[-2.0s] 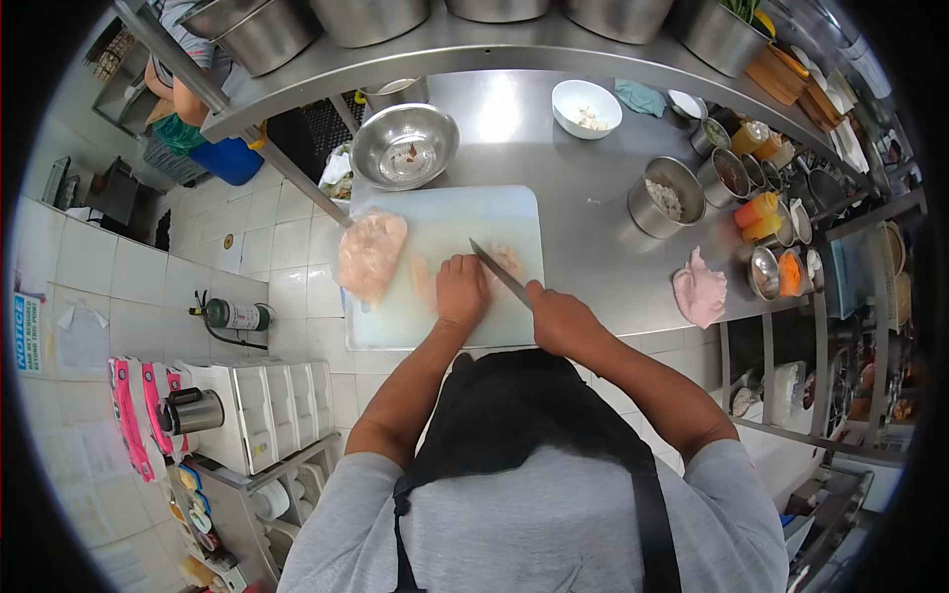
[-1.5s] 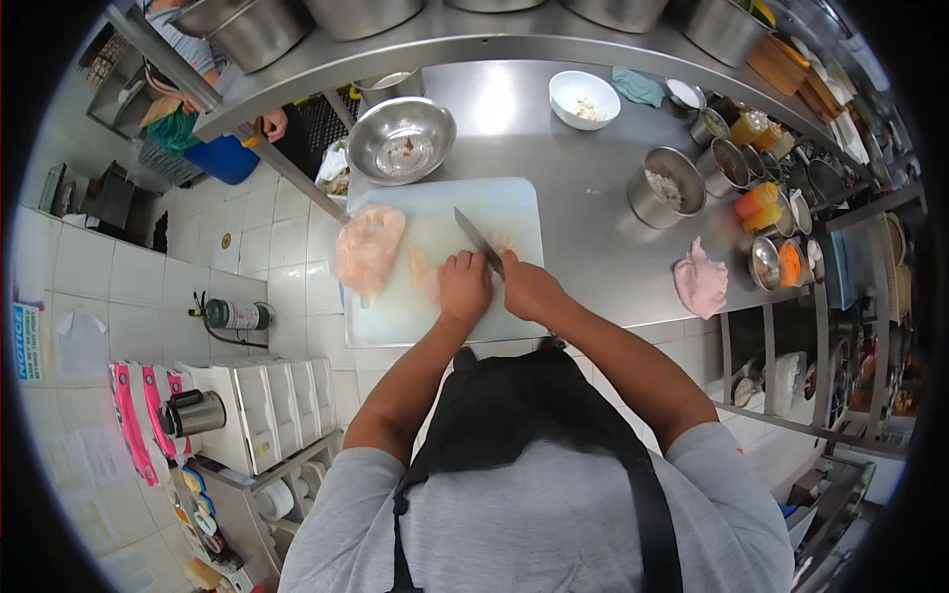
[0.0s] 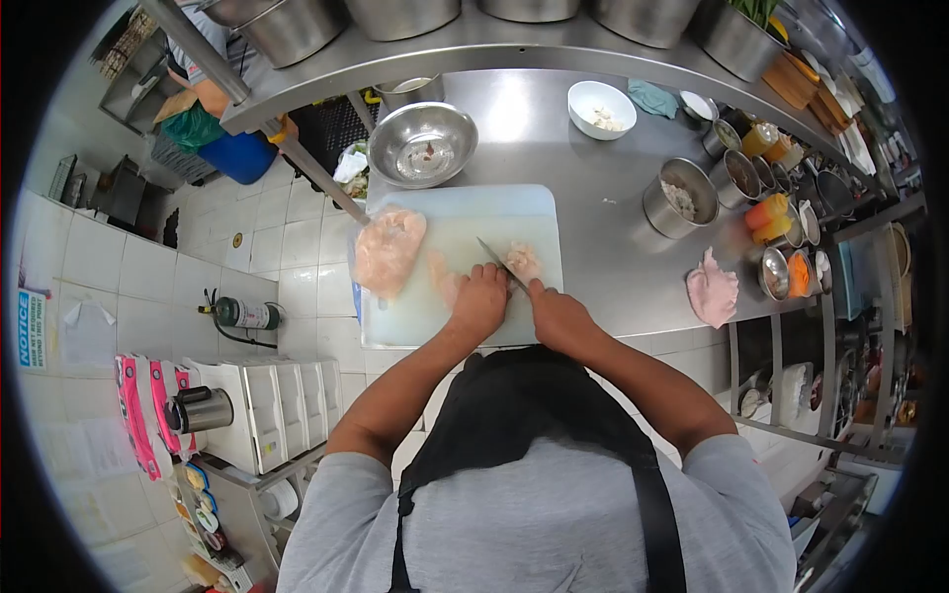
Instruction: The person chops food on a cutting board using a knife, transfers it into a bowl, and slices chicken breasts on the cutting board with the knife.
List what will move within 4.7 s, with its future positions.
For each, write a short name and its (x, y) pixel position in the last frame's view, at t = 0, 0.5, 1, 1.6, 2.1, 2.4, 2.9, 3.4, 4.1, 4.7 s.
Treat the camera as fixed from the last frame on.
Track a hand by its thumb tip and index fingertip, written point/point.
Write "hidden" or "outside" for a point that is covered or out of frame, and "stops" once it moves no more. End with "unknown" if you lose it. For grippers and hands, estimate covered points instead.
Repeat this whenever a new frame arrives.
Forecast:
left hand: (506, 297)/(497, 278) (502, 300)/(494, 280) (507, 280)/(501, 263) (500, 297)/(498, 277) (494, 302)/(490, 279) (496, 286)/(482, 260) (503, 293)/(498, 266) (495, 276)/(492, 271) (491, 283)/(492, 274) (485, 299)/(485, 274)
right hand: (544, 312)/(540, 296) (552, 324)/(547, 308) (558, 307)/(555, 293) (551, 322)/(548, 308) (543, 323)/(540, 307) (547, 307)/(545, 291) (538, 299)/(538, 280) (551, 330)/(548, 314) (539, 315)/(536, 300) (542, 316)/(539, 296)

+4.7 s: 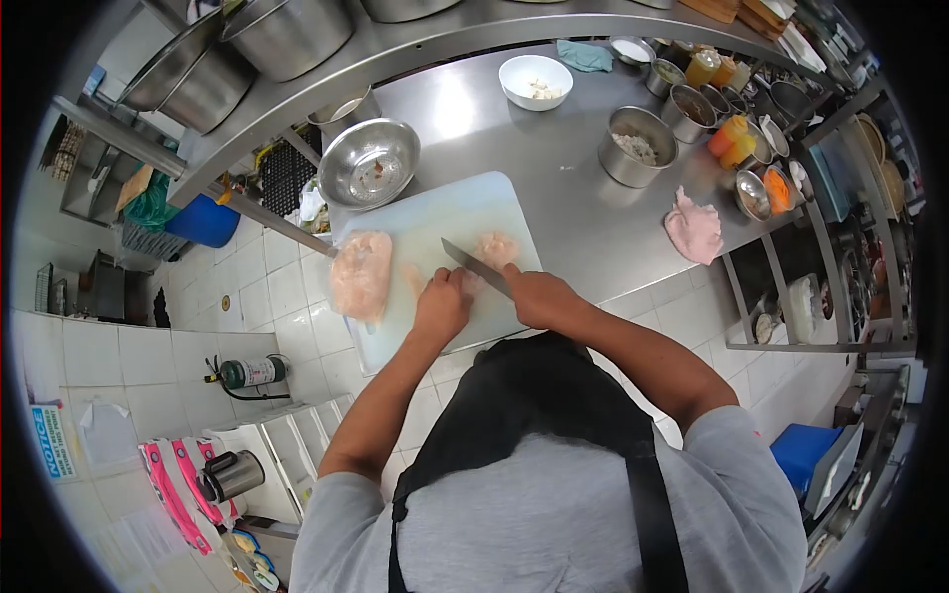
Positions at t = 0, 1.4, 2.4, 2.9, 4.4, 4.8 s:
right hand: (525, 300)/(517, 281) (533, 298)/(526, 283) (545, 312)/(537, 298) (531, 300)/(528, 290) (526, 309)/(521, 296) (530, 301)/(522, 284)

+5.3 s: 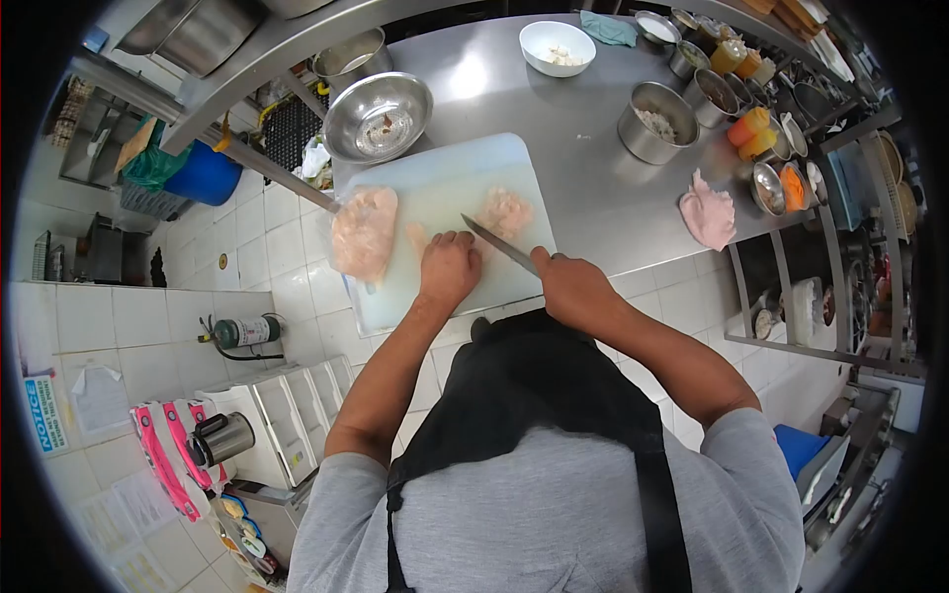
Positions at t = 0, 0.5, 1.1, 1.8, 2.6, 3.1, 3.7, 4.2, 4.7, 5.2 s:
kitchen knife: (513, 252) (519, 254) (517, 253) (514, 256) (503, 255) (509, 251) (511, 251) (489, 246) (498, 251) (505, 261)
right hand: (555, 283)/(548, 269) (558, 285)/(552, 269) (556, 281)/(550, 266) (553, 285)/(546, 273) (540, 280)/(534, 268) (551, 281)/(547, 270) (552, 277)/(546, 265) (531, 270)/(524, 260) (547, 277)/(534, 262) (545, 281)/(538, 270)

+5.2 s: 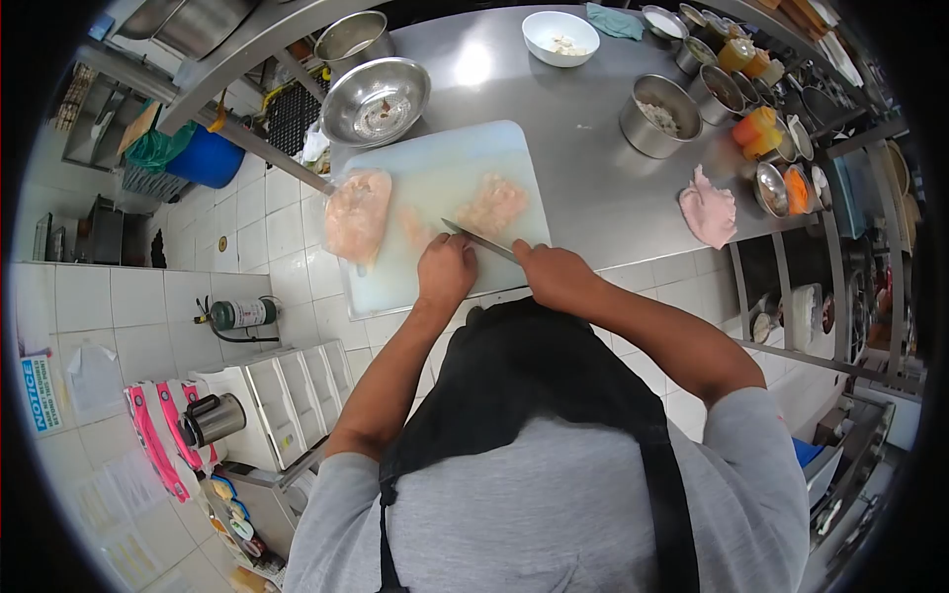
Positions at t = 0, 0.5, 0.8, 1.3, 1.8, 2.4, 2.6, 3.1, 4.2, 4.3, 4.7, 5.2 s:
kitchen knife: (495, 248) (490, 238) (502, 239) (495, 251) (494, 240) (512, 229) (517, 220) (515, 232) (507, 243) (508, 244) (498, 237) (515, 215)
raw chicken strip: (420, 236) (420, 236) (420, 236) (420, 236) (420, 236) (422, 234) (419, 233) (430, 240) (484, 247) (485, 247) (479, 248) (486, 237)
left hand: (467, 252)/(465, 243) (471, 251)/(466, 241) (471, 255)/(464, 247) (466, 264)/(461, 251) (430, 266)/(420, 258) (459, 255)/(457, 241) (436, 253)/(435, 237) (422, 251)/(425, 236) (467, 247)/(469, 241) (466, 248)/(469, 241) (470, 250)/(471, 245) (475, 251)/(479, 228)
right hand: (536, 269)/(529, 258) (536, 256)/(524, 244) (555, 264)/(539, 248) (536, 266)/(527, 255) (542, 258)/(528, 243) (543, 251)/(543, 236) (558, 239)/(547, 224) (547, 252)/(544, 236) (559, 262)/(546, 247) (559, 265)/(547, 249) (541, 258)/(529, 244) (547, 240)/(550, 225)

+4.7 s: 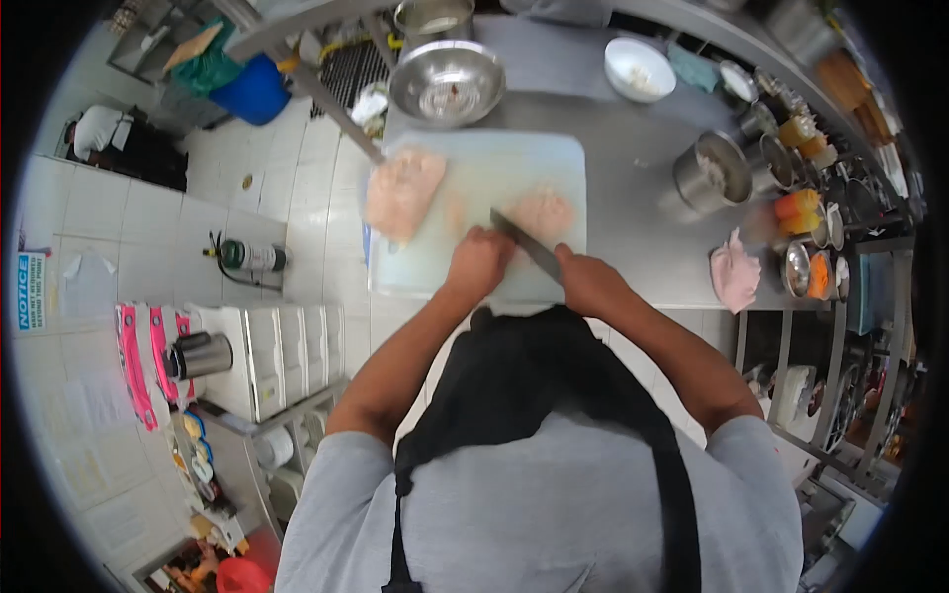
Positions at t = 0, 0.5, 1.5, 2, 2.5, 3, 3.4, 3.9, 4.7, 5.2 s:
kitchen knife: (538, 251) (562, 235) (538, 242) (531, 239) (532, 242) (534, 249) (519, 236) (551, 234) (532, 240) (525, 235)
raw chicken strip: (454, 213) (454, 213) (454, 213) (454, 213) (454, 213) (454, 213) (454, 213) (507, 243) (494, 241) (489, 238)
left hand: (508, 255)/(510, 250) (514, 258)/(523, 237) (514, 246)/(508, 238) (510, 248)/(502, 240) (504, 244)/(502, 240) (495, 252)/(499, 243) (482, 245)/(480, 235) (495, 242)/(502, 234) stops
right hand: (574, 281)/(567, 265) (586, 266)/(593, 253) (574, 280)/(567, 263) (566, 268)/(561, 256) (575, 275)/(565, 258) (580, 282)/(569, 264) (560, 267)/(550, 251) (581, 267)/(576, 246) (579, 262)/(569, 246) (574, 255)/(559, 240)

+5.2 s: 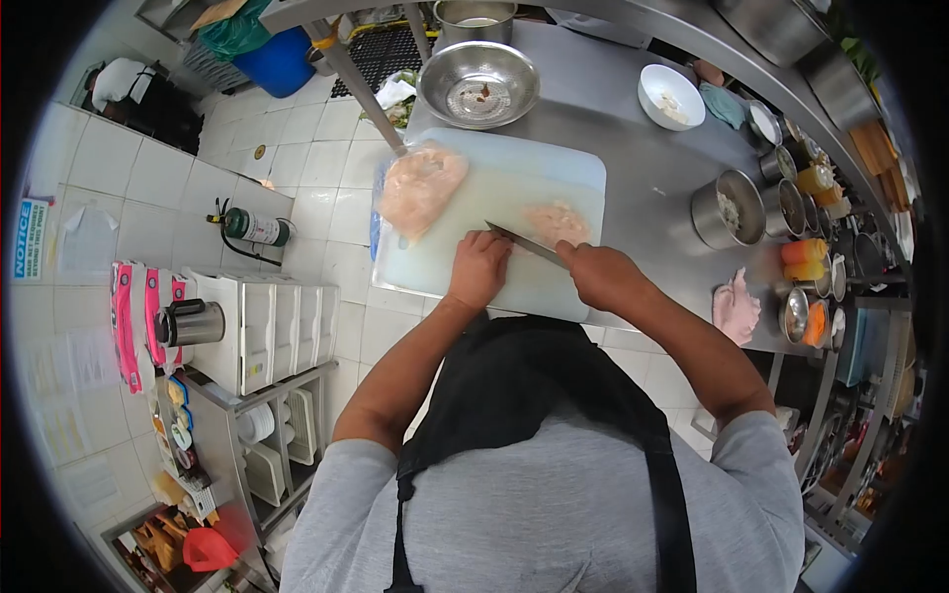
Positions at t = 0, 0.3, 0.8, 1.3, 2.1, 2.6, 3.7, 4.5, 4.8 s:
kitchen knife: (540, 249) (542, 243) (568, 244) (560, 264) (547, 260) (535, 263) (522, 274) (590, 269) (599, 272)
raw chicken strip: (503, 246) (510, 244) (530, 242) (527, 245) (520, 250) (515, 259) (500, 268) hidden hidden
left hand: (506, 252)/(509, 245) (505, 252)/(507, 246) (510, 256)/(515, 235) (521, 253)/(516, 245) (516, 258)/(511, 251) (514, 263)/(508, 257) (498, 274)/(493, 270) (539, 285)/(558, 241) (534, 297)/(547, 235)
right hand: (585, 275)/(572, 259) (571, 269)/(571, 250) (583, 270)/(591, 254) (593, 301)/(589, 285) (582, 296)/(576, 280) (568, 296)/(563, 280) (562, 302)/(552, 282) (598, 275)/(594, 262) (629, 285)/(622, 274)

